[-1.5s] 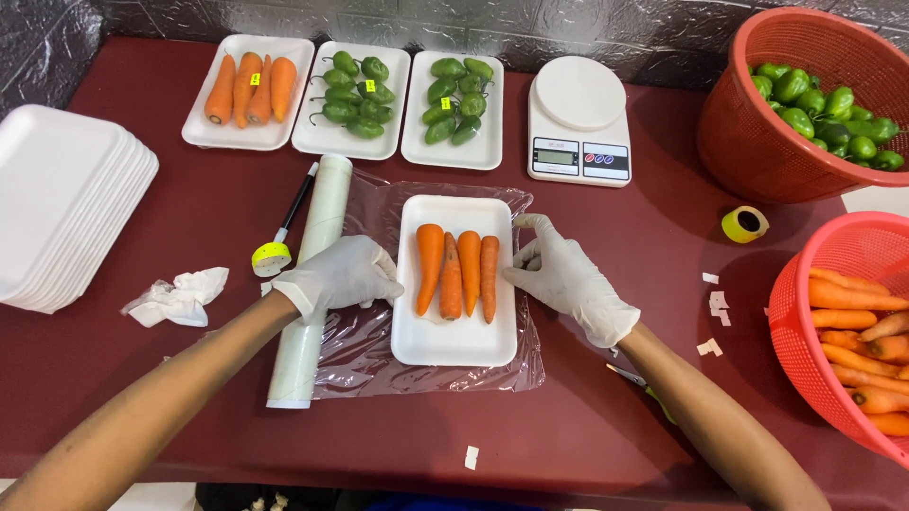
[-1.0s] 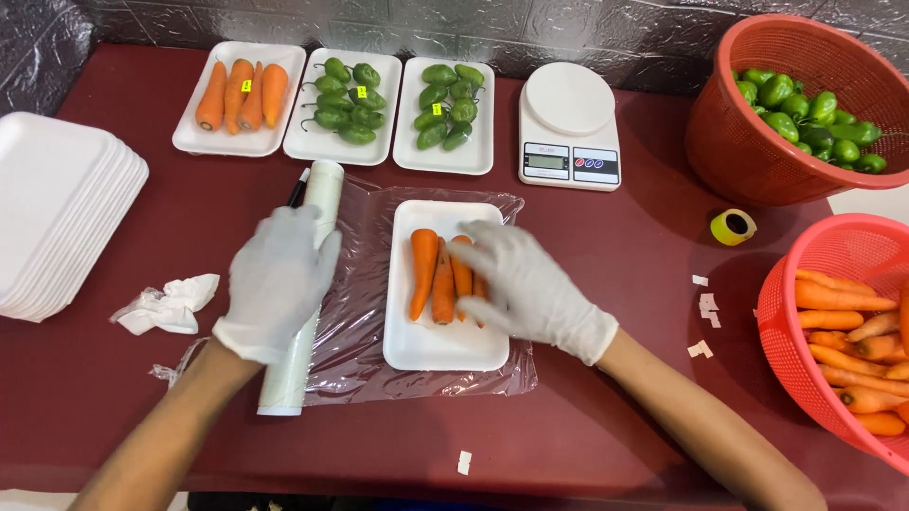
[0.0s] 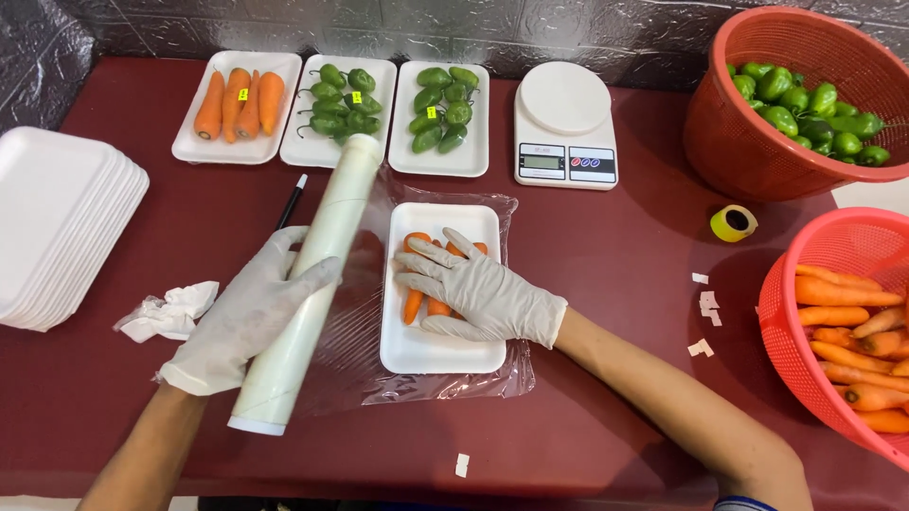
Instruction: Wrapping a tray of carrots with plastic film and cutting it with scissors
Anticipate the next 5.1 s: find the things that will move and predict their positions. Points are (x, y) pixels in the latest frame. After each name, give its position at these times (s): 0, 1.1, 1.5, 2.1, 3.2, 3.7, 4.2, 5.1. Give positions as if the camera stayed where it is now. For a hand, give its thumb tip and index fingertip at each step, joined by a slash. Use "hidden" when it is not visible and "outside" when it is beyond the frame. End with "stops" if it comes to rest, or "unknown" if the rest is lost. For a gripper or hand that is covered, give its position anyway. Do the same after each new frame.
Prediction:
roll of plastic cling film: (314, 277) (246, 257) (398, 249) (511, 277) (548, 280) stops
left hand: (350, 265)/(317, 242) (268, 248)/(276, 250) (427, 238)/(401, 234) (518, 273)/(504, 269) (411, 255)/(392, 237) (411, 256)/(393, 233) (411, 195)/(379, 171) (408, 200)/(384, 188)
right hand: (415, 329)/(399, 280) (424, 316)/(399, 286) (429, 317)/(409, 265) (494, 236)/(494, 253) (514, 252)/(547, 238) (532, 257)/(568, 203) (530, 256)/(558, 198) (531, 256)/(559, 197)

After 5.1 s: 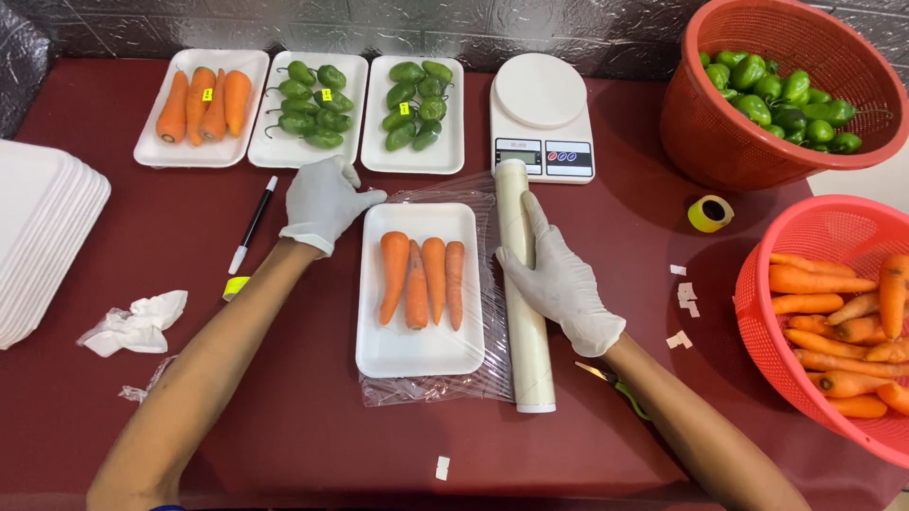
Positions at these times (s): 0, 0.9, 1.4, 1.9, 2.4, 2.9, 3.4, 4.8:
left hand: (378, 200)/(354, 188) (439, 170)/(460, 189) (452, 132)/(467, 161) (445, 146)/(458, 149) (409, 450)/(448, 392) (391, 446)/(432, 391) (403, 451)/(448, 394) (486, 398)/(482, 368)

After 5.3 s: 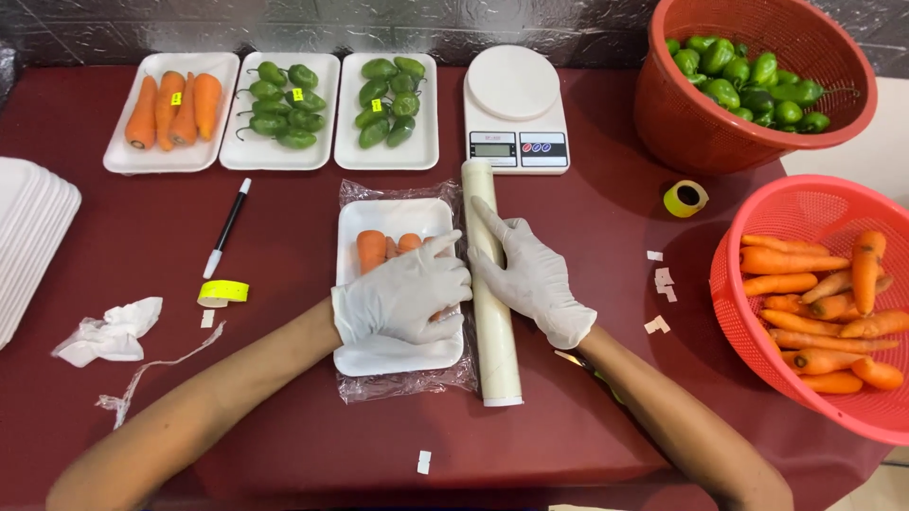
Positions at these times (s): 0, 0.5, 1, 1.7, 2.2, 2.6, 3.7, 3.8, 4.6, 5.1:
roll of plastic cling film: (490, 280) (490, 281) (489, 280) (490, 280) (491, 282) (490, 282) (487, 285) (487, 280) (411, 232) (398, 217)
white foam tray of four carrots, unlabelled: (399, 285) (399, 285) (399, 285) (399, 285) (399, 285) (399, 285) (399, 292) (398, 301) (404, 328) (409, 318)
left hand: (463, 325)/(443, 306) (453, 276)/(446, 261) (444, 233)/(449, 212) (434, 202)/(449, 200) (384, 216)/(381, 207) (354, 212)/(336, 183) (332, 307)/(321, 259) (330, 325)/(312, 269) (388, 421)/(367, 332) (357, 230)/(356, 190)
right hand: (472, 257)/(478, 208) (471, 257)/(476, 213) (484, 238)/(480, 208) (479, 241)/(477, 208) (467, 276)/(484, 202) (469, 275)/(495, 206) (467, 276)/(484, 208) (466, 276)/(480, 206) (414, 241)/(355, 207) (398, 231)/(372, 180)

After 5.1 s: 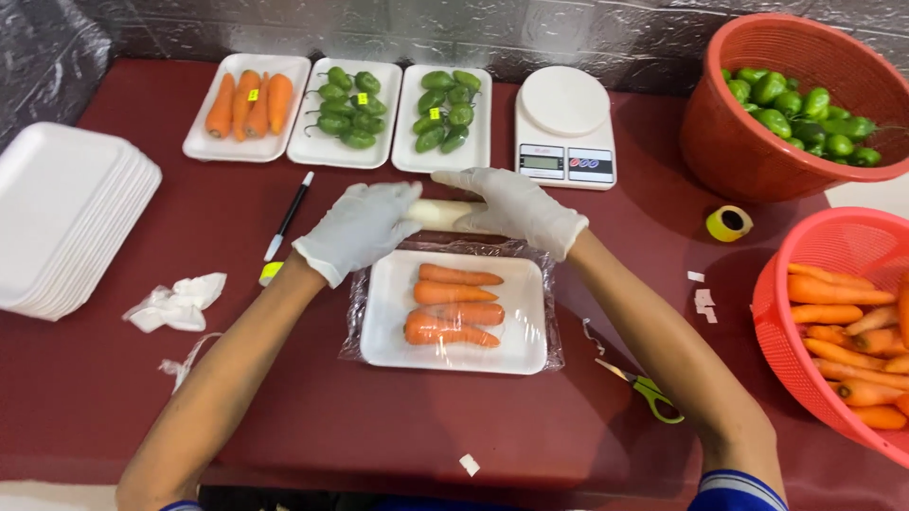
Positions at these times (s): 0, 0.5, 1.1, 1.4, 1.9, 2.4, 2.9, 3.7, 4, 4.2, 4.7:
green-handled scissors: (641, 386) (641, 386) (642, 394) (645, 336) (612, 244) (593, 242) (590, 234) (582, 228) (578, 231) (582, 225) (574, 226)
right hand: (453, 230)/(433, 180) (641, 363)/(628, 348) (672, 413)/(635, 385) (651, 351)/(639, 324) (616, 260)/(597, 245) (607, 246)/(584, 239) (594, 245)/(573, 237) (586, 242)/(566, 236) (580, 238)/(560, 233) (587, 237)/(569, 232) (588, 242)/(561, 234)

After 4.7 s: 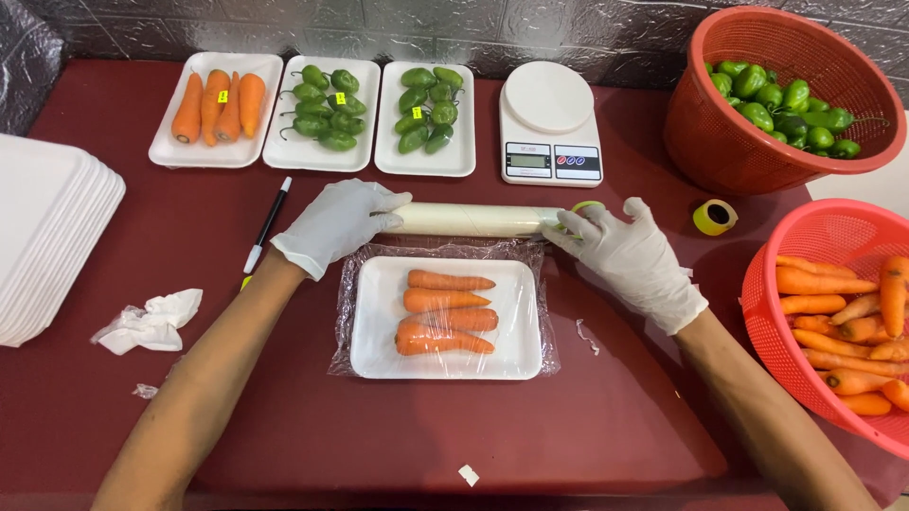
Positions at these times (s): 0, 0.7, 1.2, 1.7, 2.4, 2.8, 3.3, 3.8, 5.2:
green-handled scissors: (565, 224) (552, 228) (545, 227) (546, 223) (545, 223) (549, 223) (539, 226) (529, 223) (500, 226)
right hand: (579, 239)/(552, 233) (571, 242)/(541, 235) (559, 239)/(534, 234) (561, 238)/(536, 233) (564, 241)/(537, 235) (568, 239)/(539, 232) (556, 237)/(531, 236) (554, 238)/(524, 233) (522, 237)/(495, 236)

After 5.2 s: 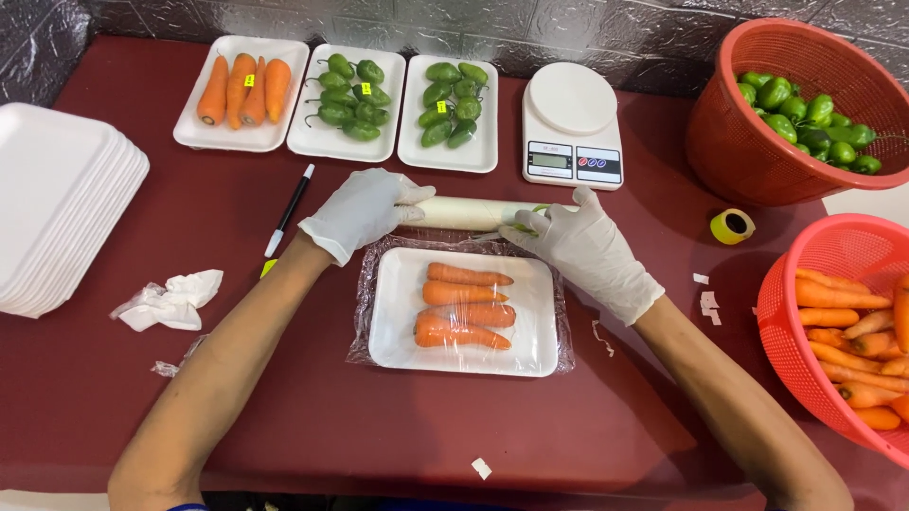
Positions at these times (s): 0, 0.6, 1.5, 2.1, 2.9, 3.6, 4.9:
green-handled scissors: (521, 224) (507, 223) (481, 220) (455, 215) (427, 211) (410, 210) (392, 204)
left hand: (422, 216)/(431, 195) (421, 216)/(432, 194) (422, 214)/(432, 191) (421, 214)/(431, 193) (425, 215)/(427, 192) (421, 209)/(431, 199) (390, 204)/(405, 204)
right hand: (543, 236)/(516, 234) (534, 237)/(506, 234) (513, 230)/(481, 230) (485, 229)/(457, 229) (455, 224)/(434, 223) (433, 218)/(410, 217) (407, 217)/(394, 216)

